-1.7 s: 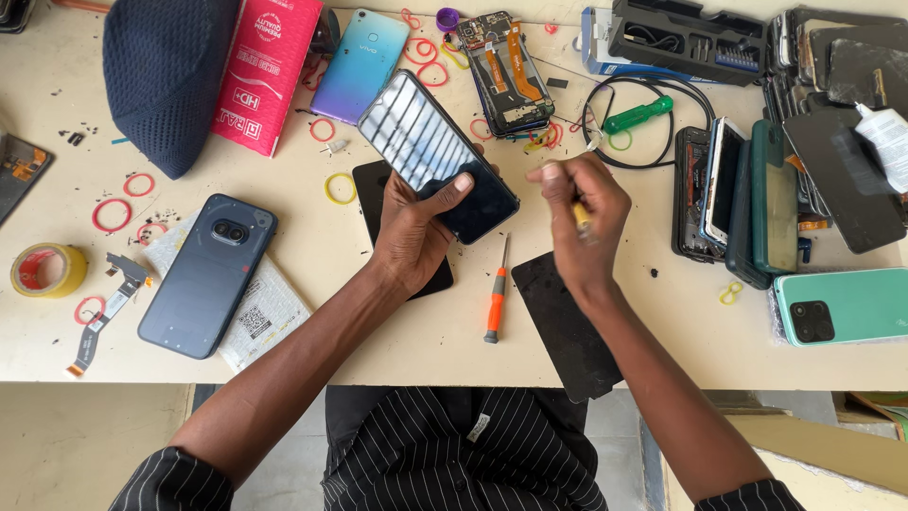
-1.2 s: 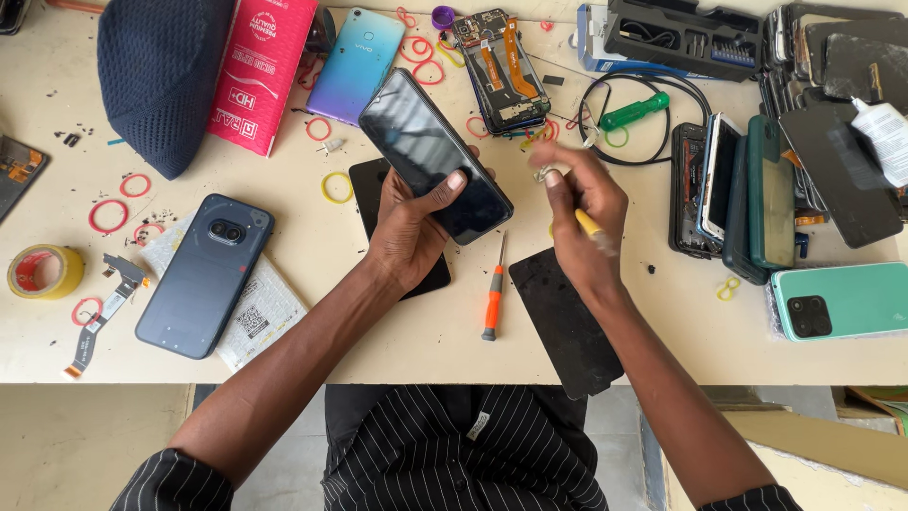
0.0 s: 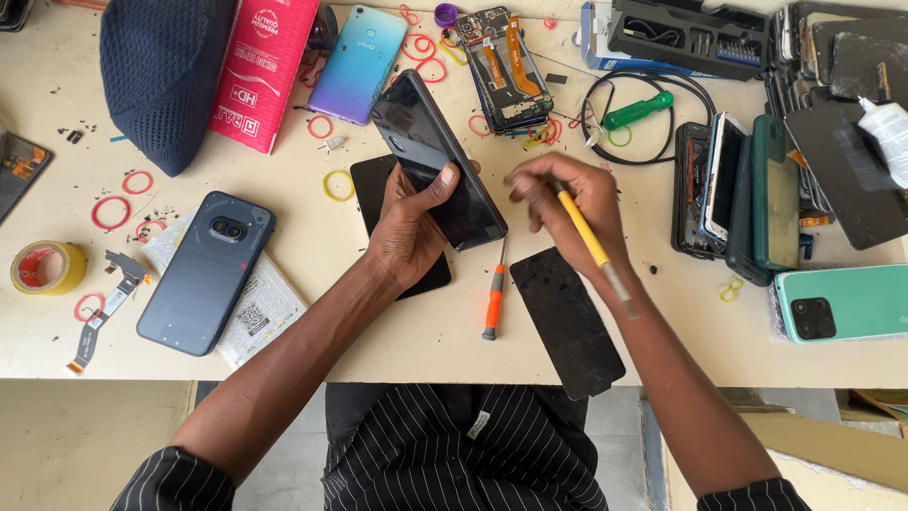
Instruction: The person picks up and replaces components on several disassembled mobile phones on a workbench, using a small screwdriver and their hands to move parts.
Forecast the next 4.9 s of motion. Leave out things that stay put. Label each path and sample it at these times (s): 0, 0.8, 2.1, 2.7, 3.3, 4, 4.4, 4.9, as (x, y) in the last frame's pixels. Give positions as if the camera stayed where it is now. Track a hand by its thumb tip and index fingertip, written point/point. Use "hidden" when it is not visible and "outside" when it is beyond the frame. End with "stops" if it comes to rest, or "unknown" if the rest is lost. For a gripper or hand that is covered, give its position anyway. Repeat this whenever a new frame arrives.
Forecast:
black smartphone with dark back: (438, 159) (438, 157) (424, 146) (429, 148) (433, 149) (439, 154) (441, 158) (436, 175)
yellow craft knife: (589, 238) (607, 209) stops
left hand: (453, 170)/(455, 156) (452, 172)/(438, 149) (443, 166)/(423, 133) (437, 157)/(432, 142) (440, 159)/(433, 145) (452, 166)/(440, 148) (442, 155)/(442, 143) (443, 152)/(438, 138)
right hand: (514, 184)/(510, 180) (586, 174)/(593, 139) (510, 206)/(501, 201) (503, 215)/(488, 187) (508, 221)/(495, 195) (511, 220)/(503, 198) (509, 224)/(499, 210) (499, 236)/(502, 209)

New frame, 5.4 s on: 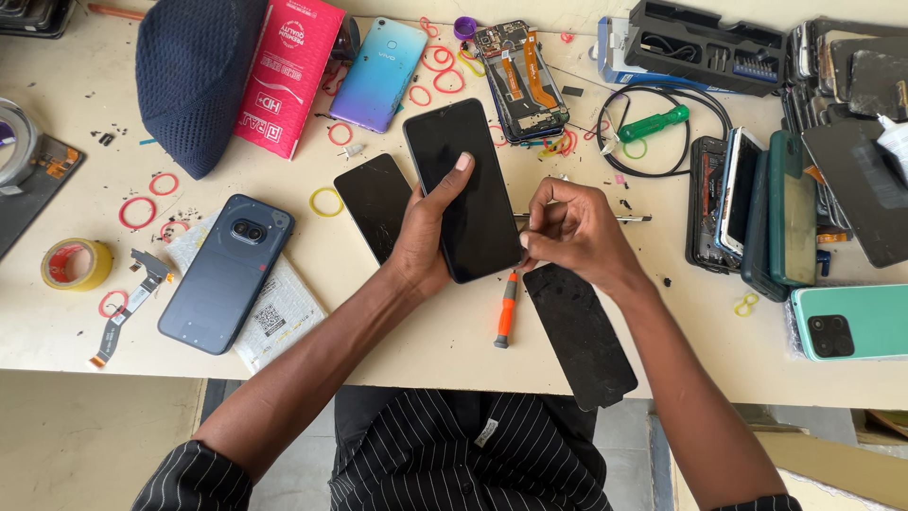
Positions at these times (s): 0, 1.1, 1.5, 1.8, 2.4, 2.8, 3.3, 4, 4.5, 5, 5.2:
black smartphone with dark back: (464, 192) (484, 218) (485, 225) (486, 231) (489, 239) (490, 243) (484, 252) (458, 268) (454, 276) (461, 242) (468, 217)
left hand: (469, 159)/(482, 166) (508, 191)/(492, 175) (512, 204)/(494, 172) (515, 212)/(501, 175) (516, 222)/(482, 155) (517, 226)/(495, 160) (516, 244)/(509, 183) (494, 273)/(506, 211) (496, 247)/(495, 226) (441, 156)/(491, 208) (393, 115)/(478, 184)
right hand: (525, 240)/(537, 230) (529, 215)/(542, 211) (528, 211)/(535, 142) (535, 207)/(527, 146) (546, 197)/(541, 140) (552, 186)/(536, 168) (560, 201)/(544, 189) (548, 235)/(541, 226) (536, 264)/(505, 205) (547, 244)/(519, 179) (561, 229)/(538, 155)

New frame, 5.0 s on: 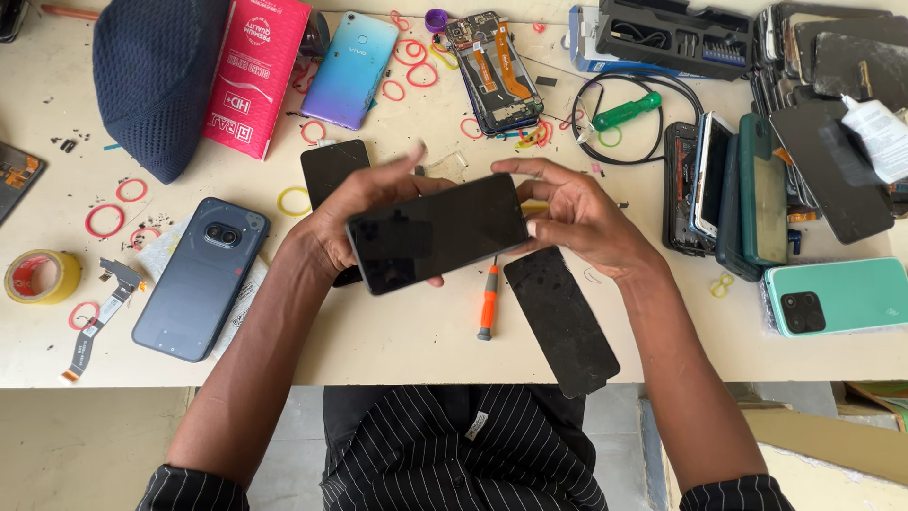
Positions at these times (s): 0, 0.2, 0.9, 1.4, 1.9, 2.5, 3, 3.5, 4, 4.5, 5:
black smartphone with dark back: (438, 233) (446, 208) (443, 158) (452, 162) (456, 171) (444, 174) (439, 179) (441, 186) (440, 191) (440, 182) (328, 159)
left hand: (414, 147)/(468, 199) (363, 107)/(454, 175) (404, 156)/(441, 155) (441, 172)/(456, 168) (448, 184)/(462, 172) (428, 183)/(438, 185) (427, 179)/(436, 170) (428, 183)/(436, 169) (430, 183)/(431, 162) (431, 163)/(437, 151) (350, 132)/(336, 103)
right hand: (524, 232)/(494, 169) (537, 217)/(512, 144) (530, 187)/(519, 110) (535, 181)/(529, 120) (549, 174)/(536, 145) (541, 176)/(524, 163) (534, 196)/(511, 175) (535, 206)/(511, 188) (526, 225)/(503, 208) (520, 222)/(498, 205) (389, 227)/(390, 207)

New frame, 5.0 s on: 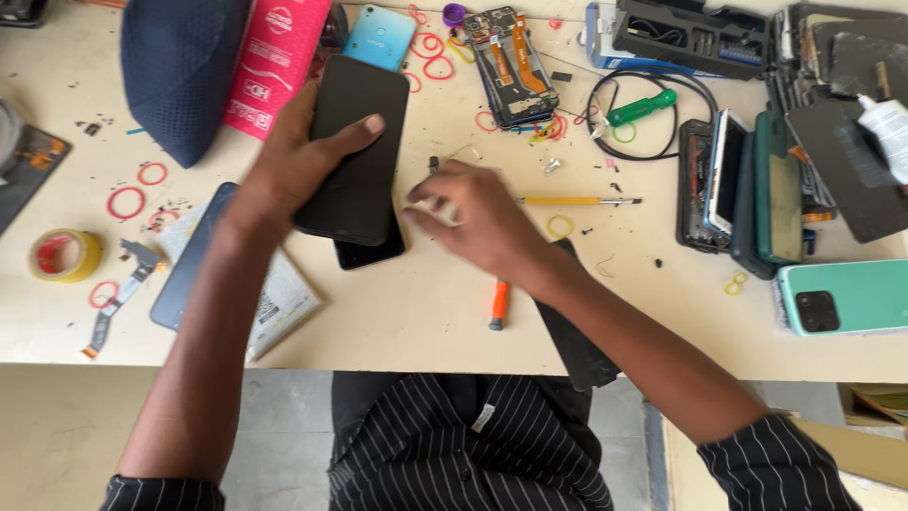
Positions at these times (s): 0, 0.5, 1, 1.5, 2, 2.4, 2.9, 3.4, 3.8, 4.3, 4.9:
black smartphone with dark back: (352, 149) (292, 163) (378, 247) (394, 248) (366, 179) (351, 120) (369, 73) (380, 77) stops
orange phone with cracked screen: (369, 247) (378, 167) (465, 96) (390, 74) (399, 72) (462, 108) (471, 138) (466, 226) (485, 226) (455, 177) (447, 174)
left hand: (375, 123)/(360, 97) (316, 131)/(322, 126) (410, 238)/(395, 183) (422, 240)/(408, 182) (376, 159)/(440, 158) (338, 102)/(347, 66) (373, 97)/(342, 37) (438, 94)/(507, 120) (518, 196)/(519, 177) (481, 157)/(455, 127) (482, 159)/(443, 120)
right hand: (408, 219)/(409, 199) (381, 225)/(396, 181) (497, 115)/(473, 110) (409, 117)/(404, 84) (429, 118)/(418, 93) (500, 116)/(483, 102) (506, 162)/(487, 138) (517, 197)/(516, 190) (529, 175)/(517, 171) (507, 214)/(498, 219) (502, 230)/(500, 236)

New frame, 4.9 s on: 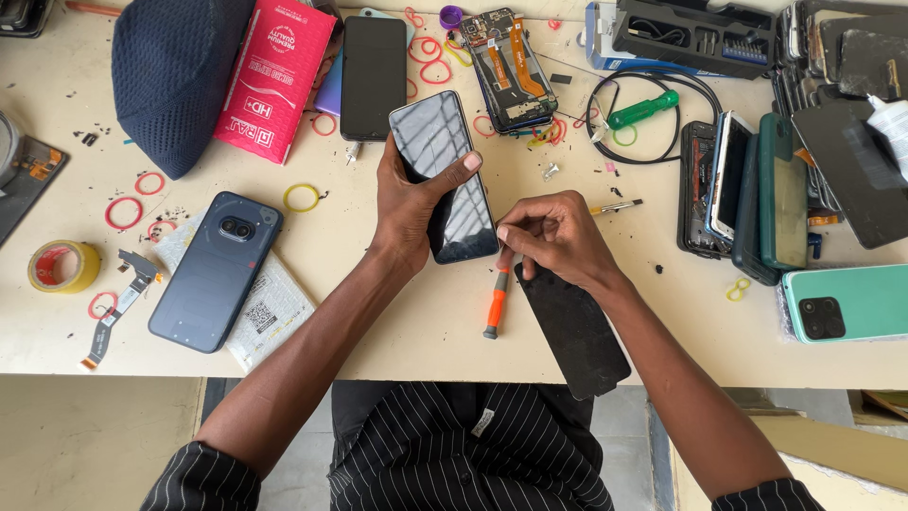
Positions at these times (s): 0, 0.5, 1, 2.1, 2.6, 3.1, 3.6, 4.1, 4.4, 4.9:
orange phone with cracked screen: (444, 177) (443, 177) (439, 179) (441, 175) (442, 176) (442, 175) (446, 179) (456, 190) (459, 193) (463, 206)
left hand: (480, 161)/(440, 121) (477, 160)/(437, 123) (470, 157)/(433, 122) (469, 155)/(435, 125) (470, 155)/(435, 126) (469, 156)/(433, 124) (475, 157)/(439, 123) (489, 168)/(458, 134) (492, 172)/(460, 140) (497, 187)/(473, 153)
right hand: (501, 233)/(499, 240) (499, 232)/(499, 241) (500, 230)/(496, 231) (501, 221)/(498, 222) (500, 219)/(497, 215) (501, 219)/(497, 209) (502, 216)/(499, 209) (504, 205)/(500, 202) (504, 198)/(502, 197) (508, 163)/(506, 159)

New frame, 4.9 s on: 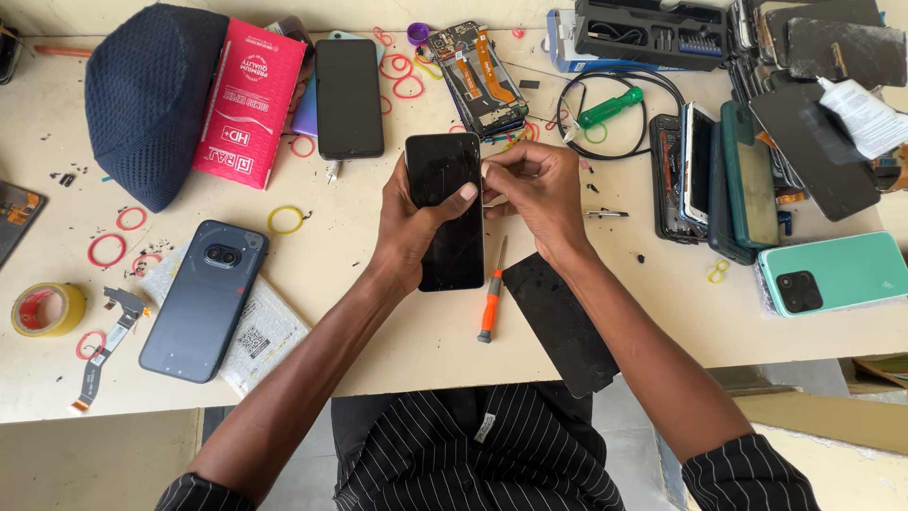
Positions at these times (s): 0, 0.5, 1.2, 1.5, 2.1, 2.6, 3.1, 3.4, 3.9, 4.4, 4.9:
orange phone with cracked screen: (445, 212) (451, 224) (444, 238) (439, 250) (428, 265) (440, 157) (440, 157) (442, 165) (438, 168) (425, 167) (441, 187)
left hand: (476, 191)/(451, 160) (480, 205)/(465, 171) (482, 237)/(477, 192) (478, 254)/(483, 212) (465, 285)/(484, 225) (370, 115)/(408, 129) (428, 163)/(436, 156) (426, 164)/(428, 165) (416, 164)/(419, 157) (399, 148)/(406, 131) (451, 169)/(438, 143)
right hand: (486, 167)/(483, 164) (495, 181)/(480, 145) (514, 191)/(495, 164) (518, 219)/(483, 168) (499, 243)/(458, 191) (519, 187)/(516, 126) (512, 200)/(508, 131) (517, 188)/(509, 147) (524, 184)/(510, 169) (497, 220)/(486, 195) (490, 226)/(493, 202)

